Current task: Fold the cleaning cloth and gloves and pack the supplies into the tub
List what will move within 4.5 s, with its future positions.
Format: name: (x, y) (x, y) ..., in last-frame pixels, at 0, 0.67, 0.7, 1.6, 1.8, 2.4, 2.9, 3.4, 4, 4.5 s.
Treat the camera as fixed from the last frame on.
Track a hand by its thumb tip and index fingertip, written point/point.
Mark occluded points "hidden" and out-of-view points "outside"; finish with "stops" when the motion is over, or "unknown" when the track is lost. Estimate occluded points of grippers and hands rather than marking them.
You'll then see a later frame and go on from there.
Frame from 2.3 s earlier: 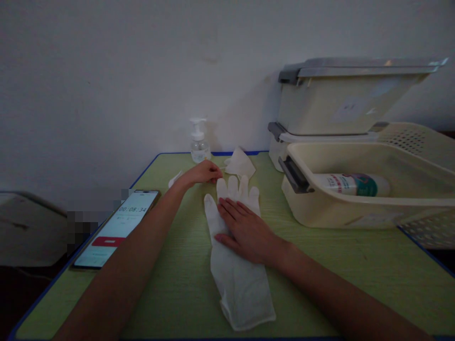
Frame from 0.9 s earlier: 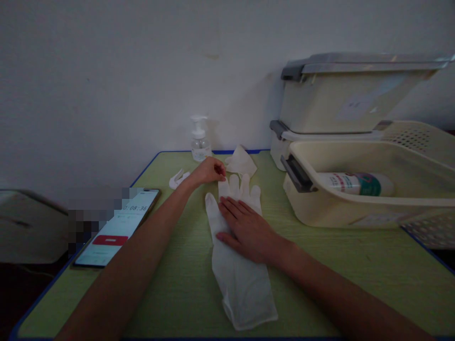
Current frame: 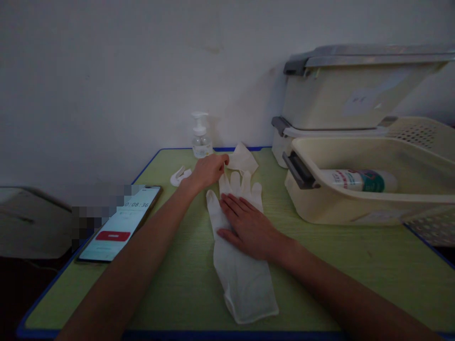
left hand: (221, 168)/(227, 165) (221, 169)/(226, 169) (221, 169)/(226, 170) (220, 171)/(227, 168) (222, 171)/(229, 163) (220, 170)/(225, 167) (227, 172)/(239, 173) (241, 172)/(244, 173) (246, 174)/(248, 177) (247, 174)/(253, 176)

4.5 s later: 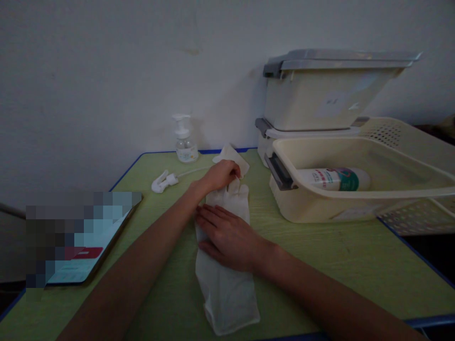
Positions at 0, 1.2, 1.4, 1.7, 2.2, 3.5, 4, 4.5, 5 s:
white disposable glove: (223, 260) (225, 248) (225, 249) (225, 247) (224, 248) (222, 243) (221, 239) stops
left hand: (232, 176)/(238, 177) (243, 182)/(248, 184) (243, 184)/(247, 187) (243, 181)/(245, 183) (245, 178)/(247, 184) (248, 278)/(249, 270) (246, 313)/(260, 266) (243, 331)/(271, 277) (245, 332)/(269, 277)
right hand: (198, 244)/(194, 217) (186, 289)/(185, 234) (185, 290)/(186, 235) (185, 288)/(187, 237) (184, 288)/(187, 239) (225, 214)/(215, 204) (225, 213)/(213, 203) (224, 213)/(221, 191) (225, 211)/(218, 187)

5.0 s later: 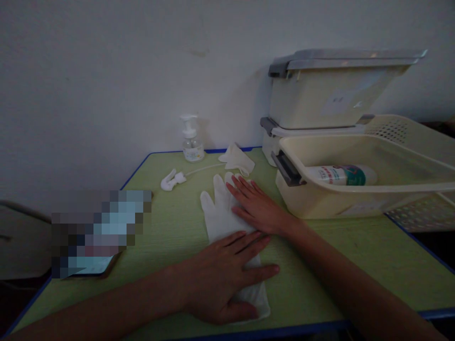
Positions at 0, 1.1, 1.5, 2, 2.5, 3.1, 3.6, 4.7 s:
right hand: (233, 208)/(226, 185) (203, 215)/(202, 191) (206, 188)/(201, 188) (208, 188)/(202, 191) (208, 185)/(203, 188) (208, 184)/(203, 186) (207, 189)/(201, 194) (209, 197)/(202, 195)

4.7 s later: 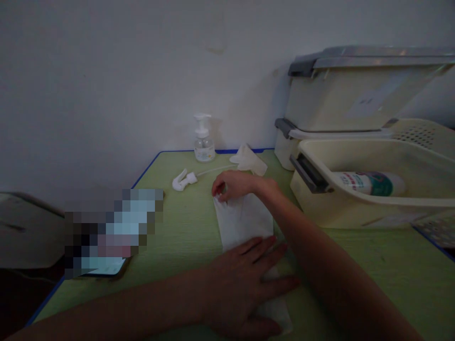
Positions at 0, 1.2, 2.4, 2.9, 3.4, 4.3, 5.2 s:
white disposable glove: (246, 235) (251, 250) stops
white disposable glove: (248, 159) (247, 130) (291, 152) (281, 135) (278, 125) (273, 143) (252, 244)
left hand: (283, 335)/(300, 279) (284, 339)/(304, 277) (259, 156)/(255, 161) (248, 149)/(244, 139) (263, 143)/(256, 143) (234, 150)/(222, 164) (223, 199)/(233, 203)
right hand: (221, 199)/(214, 197) (267, 102)/(261, 114) outside/(344, 36) (327, 65)/(307, 40) (301, 89)/(277, 63) (316, 70)/(310, 92) (284, 302)/(279, 308)

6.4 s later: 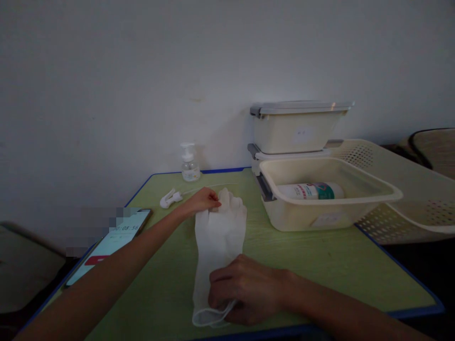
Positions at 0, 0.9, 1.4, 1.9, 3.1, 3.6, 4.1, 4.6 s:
white disposable glove: (219, 246) (218, 241) (218, 239) (218, 236) (218, 237) (218, 239) (218, 241) (218, 244)
left hand: (221, 203)/(216, 205) (203, 300)/(208, 297) (207, 302)/(208, 309) (205, 287)/(205, 295) (203, 286)/(205, 297) (204, 300)/(198, 313) (203, 285)/(207, 301) (200, 296)/(202, 315)
right hand: (225, 313)/(218, 312) (237, 310)/(229, 298) (245, 301)/(238, 304) (246, 299)/(241, 300) (250, 292)/(248, 296) (251, 301)/(252, 303) (251, 287)/(249, 295) (250, 295)/(251, 308)

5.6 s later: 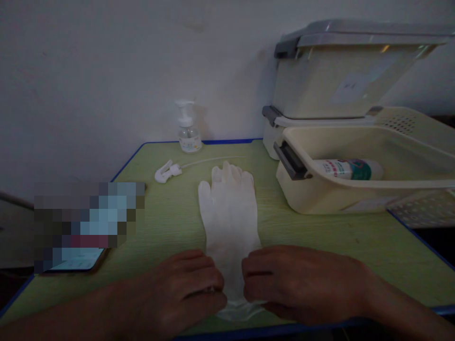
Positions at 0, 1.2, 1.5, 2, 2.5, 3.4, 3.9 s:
left hand: (220, 302)/(221, 308) (221, 298)/(209, 323) (213, 296)/(210, 324) (187, 308)/(214, 327) (232, 243)/(244, 248) (271, 326)/(277, 249) (279, 327)/(272, 239)
right hand: (262, 297)/(254, 307) (265, 308)/(266, 319) (267, 310)/(258, 317) (268, 312)/(264, 318) (251, 313)/(222, 305) (245, 233)/(232, 237) (218, 170)/(215, 169)

